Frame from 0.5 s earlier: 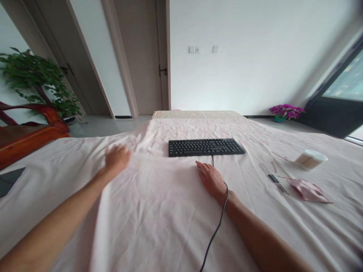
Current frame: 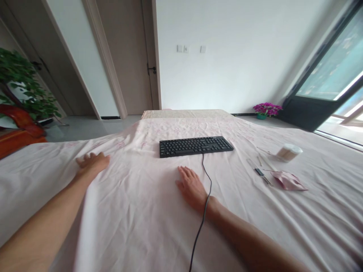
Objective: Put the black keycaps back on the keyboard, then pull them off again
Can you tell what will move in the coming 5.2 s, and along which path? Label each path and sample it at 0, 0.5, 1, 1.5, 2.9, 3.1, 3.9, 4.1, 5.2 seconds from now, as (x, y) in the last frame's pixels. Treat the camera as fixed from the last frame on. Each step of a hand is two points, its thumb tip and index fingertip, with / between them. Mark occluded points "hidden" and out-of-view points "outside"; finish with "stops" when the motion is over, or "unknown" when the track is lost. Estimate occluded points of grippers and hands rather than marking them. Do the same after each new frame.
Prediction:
left hand: (113, 151)/(107, 153) (126, 157)/(121, 154) (167, 155)/(162, 149) (167, 152)/(164, 145) (163, 154)/(161, 150) stops
right hand: (179, 182)/(178, 169) (221, 198)/(214, 179) (226, 155)/(234, 146) (226, 154)/(233, 145) (227, 155)/(221, 152) stops

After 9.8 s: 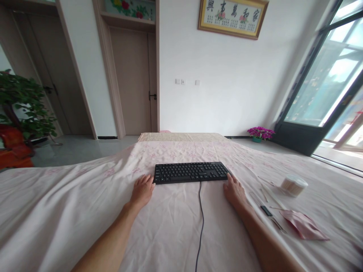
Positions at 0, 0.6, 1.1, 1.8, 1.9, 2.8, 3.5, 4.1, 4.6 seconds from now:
black wired keyboard: (191, 172) (191, 172) (191, 170) (193, 166) (194, 169) (196, 173) (197, 178) (194, 180) (193, 181)
left hand: (153, 184)/(154, 178) (154, 182)/(156, 179) (155, 164)/(157, 171) (152, 161)/(157, 158) (150, 161)/(156, 160) (148, 160)/(155, 154) (155, 165)/(155, 156) (159, 173)/(159, 158) (160, 176)/(162, 160)
right hand: (227, 184)/(229, 174) (227, 183)/(231, 174) (227, 184)/(231, 175) (233, 177)/(227, 174) unknown

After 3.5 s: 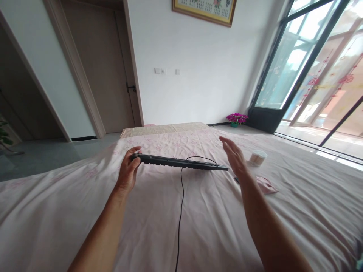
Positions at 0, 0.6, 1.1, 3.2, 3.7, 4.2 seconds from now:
black wired keyboard: (179, 162) (177, 164) (176, 165) (162, 167) (156, 165) (162, 144)
left hand: (139, 157)/(138, 149) (143, 163)/(142, 150) (144, 166)/(145, 152) (125, 174)/(128, 165) (101, 176)/(110, 166) (89, 154)/(107, 146)
right hand: (224, 146)/(220, 139) (196, 149)/(191, 138) (189, 148)/(185, 137) unknown

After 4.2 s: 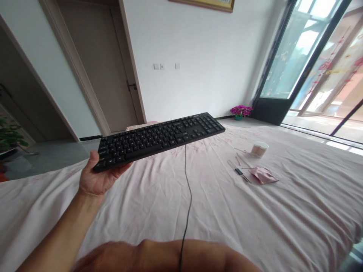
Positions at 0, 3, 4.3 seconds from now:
black wired keyboard: (162, 139) (168, 174) (167, 175)
left hand: (95, 150)/(111, 142) (123, 175)/(126, 175) (121, 176)/(126, 174)
right hand: outside (210, 152)/(209, 152) unknown

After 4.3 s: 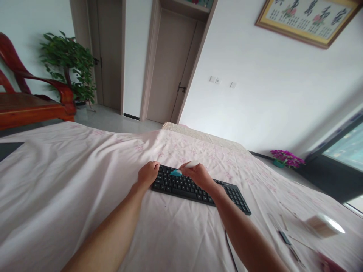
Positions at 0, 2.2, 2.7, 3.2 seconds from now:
white-handled brush with blue bristles: hidden (191, 172) (216, 175) (221, 184)

